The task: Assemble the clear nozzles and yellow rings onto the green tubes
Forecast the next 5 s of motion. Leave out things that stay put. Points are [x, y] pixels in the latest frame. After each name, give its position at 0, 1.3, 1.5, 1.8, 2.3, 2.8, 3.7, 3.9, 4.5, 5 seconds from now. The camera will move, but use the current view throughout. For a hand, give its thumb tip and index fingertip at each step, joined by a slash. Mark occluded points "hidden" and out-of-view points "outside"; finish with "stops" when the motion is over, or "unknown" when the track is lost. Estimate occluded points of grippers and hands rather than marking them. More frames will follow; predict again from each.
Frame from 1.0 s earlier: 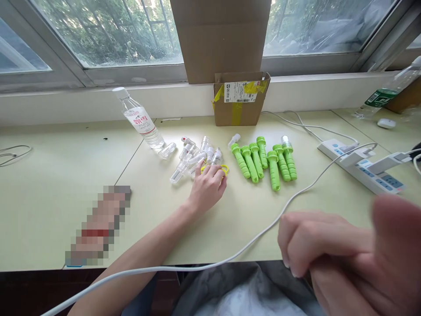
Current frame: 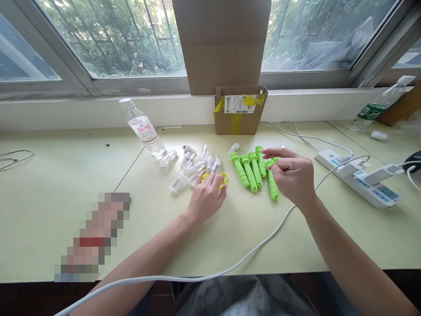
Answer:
green ribbed tube: [272, 183] [248, 161] [240, 170] [239, 172] [239, 175] [242, 184] [241, 196] [241, 196] [229, 193] [234, 183]
yellow ring: [206, 176] [221, 156] [225, 161] [224, 165] [225, 168] [227, 171] [240, 169] [241, 169] [242, 172] [242, 177]
left hand: [223, 185]/[224, 184] [223, 152]/[220, 155] [226, 159]/[224, 161] [225, 165]/[224, 164] [230, 171]/[223, 167] [233, 173]/[229, 170] [242, 191]/[241, 169] [241, 185]/[244, 172] [243, 178]/[239, 173] [240, 187]/[241, 176]
right hand: [274, 165]/[286, 183] [259, 171]/[252, 160] [252, 178]/[243, 168] [251, 179]/[242, 169] [249, 182]/[240, 172] [242, 189]/[241, 165] [238, 187]/[243, 172] [240, 185]/[245, 172] [245, 183]/[247, 175] [241, 187]/[247, 183]

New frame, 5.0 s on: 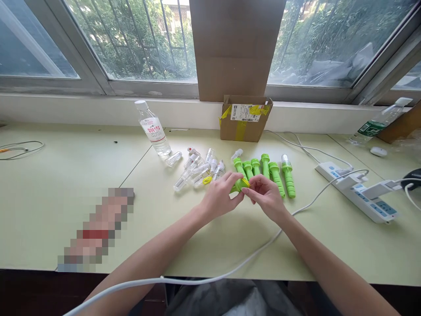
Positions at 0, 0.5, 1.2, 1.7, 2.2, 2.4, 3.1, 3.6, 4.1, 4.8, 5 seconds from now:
left hand: [243, 192]/[244, 181] [241, 191]/[244, 181] [243, 192]/[243, 179] [245, 191]/[243, 179] [245, 189]/[242, 178] [244, 189]/[241, 178] [240, 186]/[238, 176] [239, 188]/[241, 177] [238, 186]/[239, 173] [245, 192]/[238, 180] [244, 194]/[238, 184]
right hand: [244, 191]/[250, 188] [241, 190]/[250, 192] [243, 190]/[249, 182] [247, 189]/[251, 185] [245, 188]/[252, 187] [245, 188]/[252, 186] [244, 188]/[245, 185] [240, 187]/[244, 188] [246, 185]/[247, 181] [249, 186]/[242, 179] [247, 188]/[240, 180]

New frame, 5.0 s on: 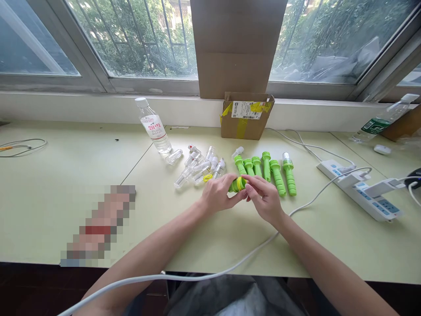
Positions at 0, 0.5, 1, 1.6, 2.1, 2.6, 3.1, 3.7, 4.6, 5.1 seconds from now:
green ribbed tube: [234, 186] [233, 190] [233, 195] [235, 201] [236, 204] [234, 204] [232, 202] [232, 195] [238, 189] [242, 185]
yellow ring: [239, 183] [237, 188] [237, 193] [240, 199] [242, 202] [240, 202] [238, 201] [237, 194] [242, 189] [245, 185]
left hand: [244, 192]/[238, 182] [243, 195]/[235, 193] [243, 198]/[236, 197] [246, 204]/[238, 202] [247, 207]/[237, 204] [245, 207]/[236, 204] [243, 206]/[234, 205] [244, 197]/[234, 199] [252, 203]/[241, 187] [247, 196]/[250, 182]
right hand: [248, 186]/[240, 177] [246, 186]/[242, 185] [245, 195]/[240, 195] [245, 206]/[248, 203] [245, 207]/[247, 204] [244, 207]/[246, 205] [242, 204]/[245, 204] [245, 194]/[241, 195] [248, 191]/[244, 184] [252, 183]/[250, 179]

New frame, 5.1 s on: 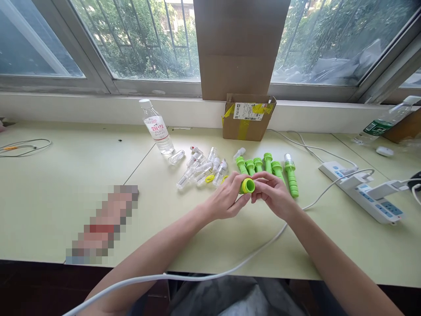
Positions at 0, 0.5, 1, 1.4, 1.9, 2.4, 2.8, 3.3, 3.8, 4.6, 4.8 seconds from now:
left hand: [250, 197]/[253, 183] [247, 190]/[243, 182] [248, 193]/[244, 183] [247, 193]/[242, 184] [250, 195]/[243, 180] [247, 194]/[245, 182] [248, 196]/[247, 183] [250, 197]/[249, 185] [252, 197]/[252, 188] [255, 200]/[256, 196] [254, 201]/[251, 201]
right hand: [255, 184]/[252, 181] [246, 194]/[250, 181] [248, 196]/[249, 184] [247, 195]/[247, 185] [247, 192]/[252, 184] [249, 194]/[251, 183] [249, 194]/[251, 184] [250, 195]/[251, 184] stops

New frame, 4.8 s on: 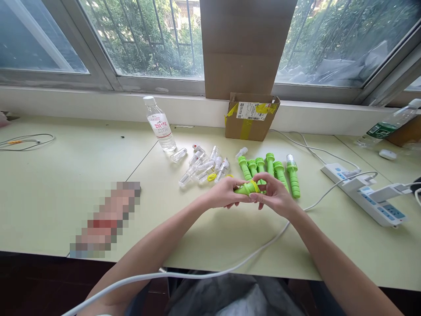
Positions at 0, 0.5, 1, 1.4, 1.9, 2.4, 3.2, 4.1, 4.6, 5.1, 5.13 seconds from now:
green ribbed tube: [244, 189] [248, 186] [246, 187] [245, 189] [242, 188] [243, 187] [240, 182] stops
yellow ring: [255, 187] [258, 183] [256, 185] [256, 185] [255, 184] [256, 184] [249, 176] [248, 170] stops
left hand: [256, 200]/[253, 200] [251, 193]/[242, 190] [252, 195]/[241, 194] [253, 196]/[239, 195] [254, 195]/[238, 193] [257, 196]/[239, 193] [252, 187]/[239, 186] [248, 181]/[243, 183] stops
right hand: [252, 197]/[253, 184] [252, 190]/[258, 181] [253, 193]/[257, 182] [251, 190]/[256, 183] [249, 188]/[252, 183] [251, 189]/[251, 182] [255, 183]/[255, 181] [249, 187]/[250, 179] [252, 186]/[252, 178] stops

